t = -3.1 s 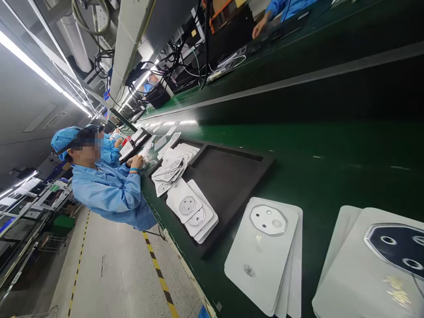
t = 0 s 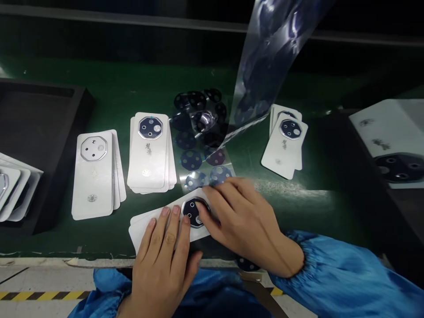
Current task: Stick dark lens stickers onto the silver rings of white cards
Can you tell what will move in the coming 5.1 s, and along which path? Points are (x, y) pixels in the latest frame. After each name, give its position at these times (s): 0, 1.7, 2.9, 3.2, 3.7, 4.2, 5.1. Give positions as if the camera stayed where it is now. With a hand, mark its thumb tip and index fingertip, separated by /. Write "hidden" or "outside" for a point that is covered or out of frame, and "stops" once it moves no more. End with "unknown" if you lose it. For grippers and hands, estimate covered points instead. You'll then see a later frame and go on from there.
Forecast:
white card with silver ring: (176, 223) (150, 151) stops
dark lens sticker: (195, 212) (153, 131) stops
dark lens sticker: hidden hidden (224, 175) (185, 212) (179, 226) stops
clear plastic sticker strip: (220, 124) (211, 123) (217, 116) stops
left hand: (195, 248)/(189, 220) (202, 281)/(180, 238) (227, 264)/(206, 222) (214, 287)/(195, 243) (189, 274)/(191, 253) (191, 274)/(191, 256) (192, 275)/(192, 258)
right hand: (204, 201)/(204, 192) (193, 193)/(180, 169) (231, 191)/(236, 197) (195, 211)/(202, 220) (186, 221)/(190, 230) (180, 221)/(189, 226) (180, 220)/(191, 221)

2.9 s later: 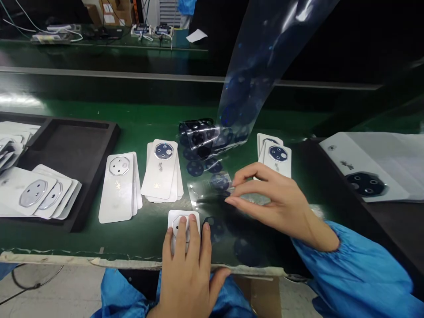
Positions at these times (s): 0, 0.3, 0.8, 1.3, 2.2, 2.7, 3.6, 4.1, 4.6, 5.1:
dark lens sticker: (221, 184) (193, 212) (187, 228) (187, 228) (188, 227) (187, 227) (204, 222) (190, 228) stops
left hand: (229, 263)/(210, 226) (219, 284)/(201, 244) (196, 278)/(198, 256) (198, 277)/(198, 259) (199, 279)/(199, 261) (198, 272)/(197, 261) (197, 273)/(200, 260) (199, 275)/(199, 258) (198, 273)/(199, 257) (200, 277)/(198, 257)
right hand: (226, 195)/(230, 200) (201, 210)/(206, 219) (194, 223)/(197, 232) (189, 222)/(196, 229) (189, 222)/(197, 226) (192, 219)/(196, 228) (212, 213)/(213, 217) (196, 222)/(199, 231) stops

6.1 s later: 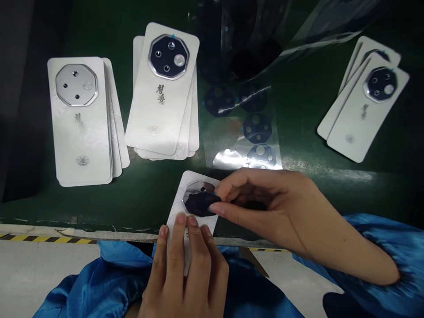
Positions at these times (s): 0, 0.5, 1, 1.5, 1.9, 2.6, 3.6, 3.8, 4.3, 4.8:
white card with silver ring: (191, 223) (192, 224) (191, 224) (191, 224) (191, 224) (190, 224) (189, 224) (188, 224) (185, 222) (216, 279)
dark lens sticker: (202, 204) (201, 202) (201, 201) (201, 201) (201, 201) (203, 201) (201, 200) (204, 201) (208, 205) (249, 258)
left hand: (205, 252)/(208, 233) (205, 250)/(209, 234) (205, 249)/(209, 233) (206, 251)/(208, 234) (206, 253)/(208, 234) (205, 249)/(208, 233) (207, 246)/(205, 233) (202, 248)/(205, 233) (202, 253)/(205, 234) (183, 244)/(232, 270)
right hand: (205, 207)/(218, 206) (204, 204)/(214, 204) (203, 203)/(216, 203) (206, 206)/(216, 203) (204, 206)/(215, 202) (206, 204)/(213, 199) (218, 200)/(208, 202) (217, 196)/(221, 187) (228, 152)/(214, 135) unknown

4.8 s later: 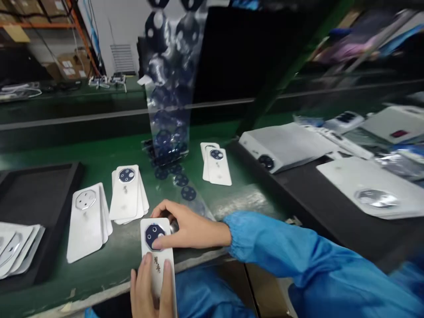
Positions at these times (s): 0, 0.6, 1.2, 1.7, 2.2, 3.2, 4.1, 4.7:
white card with silver ring: (157, 262) (223, 163) stops
dark lens sticker: (155, 236) (193, 187) (220, 153) stops
white card with silver ring: (85, 222) (85, 222) (85, 222) (85, 222) (92, 220) (84, 245) (152, 261) (152, 259)
dark lens sticker: hidden hidden hidden hidden (172, 195) (170, 199) (167, 209) (155, 231)
clear plastic sticker strip: (169, 150) (170, 149) (167, 155) (165, 157) (164, 162) stops
left hand: (160, 281)/(170, 262) (218, 261)/(207, 234) (185, 248)/(178, 232) (187, 248)/(181, 230) (103, 236)/(75, 234) (91, 258)/(64, 256) (140, 286)/(143, 261) (152, 261)/(155, 249)
right hand: (151, 244)/(150, 230) (216, 139)/(216, 135) (169, 214)/(165, 208) (177, 216)/(179, 224) (174, 196)/(174, 193) (174, 195)/(174, 199) (170, 198)/(175, 206) (157, 223)/(167, 233)

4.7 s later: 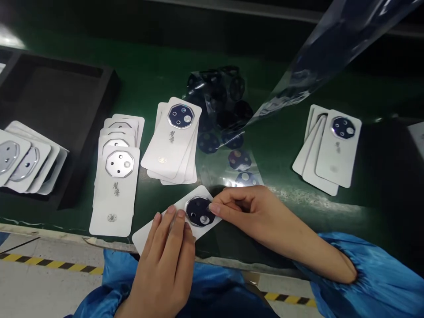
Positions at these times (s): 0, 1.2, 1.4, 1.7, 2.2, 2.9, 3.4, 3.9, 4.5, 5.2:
white card with silver ring: (176, 224) (178, 225) (178, 225) (178, 226) (178, 225) (179, 225) (174, 221) (180, 228) (177, 223) (283, 241)
dark lens sticker: (200, 211) (203, 213) (203, 213) (203, 213) (203, 213) (201, 212) (195, 208) (201, 214) (197, 208) (295, 195)
left hand: (186, 242)/(192, 229) (188, 248)/(198, 226) (188, 248)/(198, 225) (190, 248)/(200, 231) (189, 247)/(200, 229) (183, 245)/(196, 223) (193, 213)/(186, 202) (185, 242)/(190, 214) (176, 237)/(194, 216) (195, 277)/(217, 276)

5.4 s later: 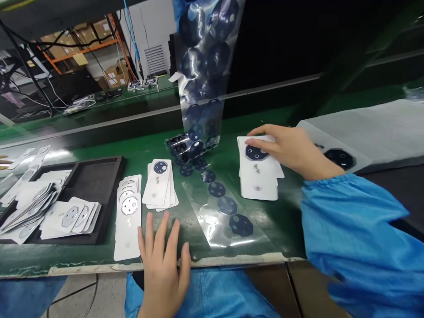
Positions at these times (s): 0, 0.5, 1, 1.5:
left hand: (182, 246)/(182, 226) (230, 232)/(212, 207) (215, 223)/(206, 207) (217, 222)/(201, 199)
right hand: (246, 138)/(248, 140) (207, 188)/(196, 177) (203, 190)/(195, 181) (210, 192)/(204, 202)

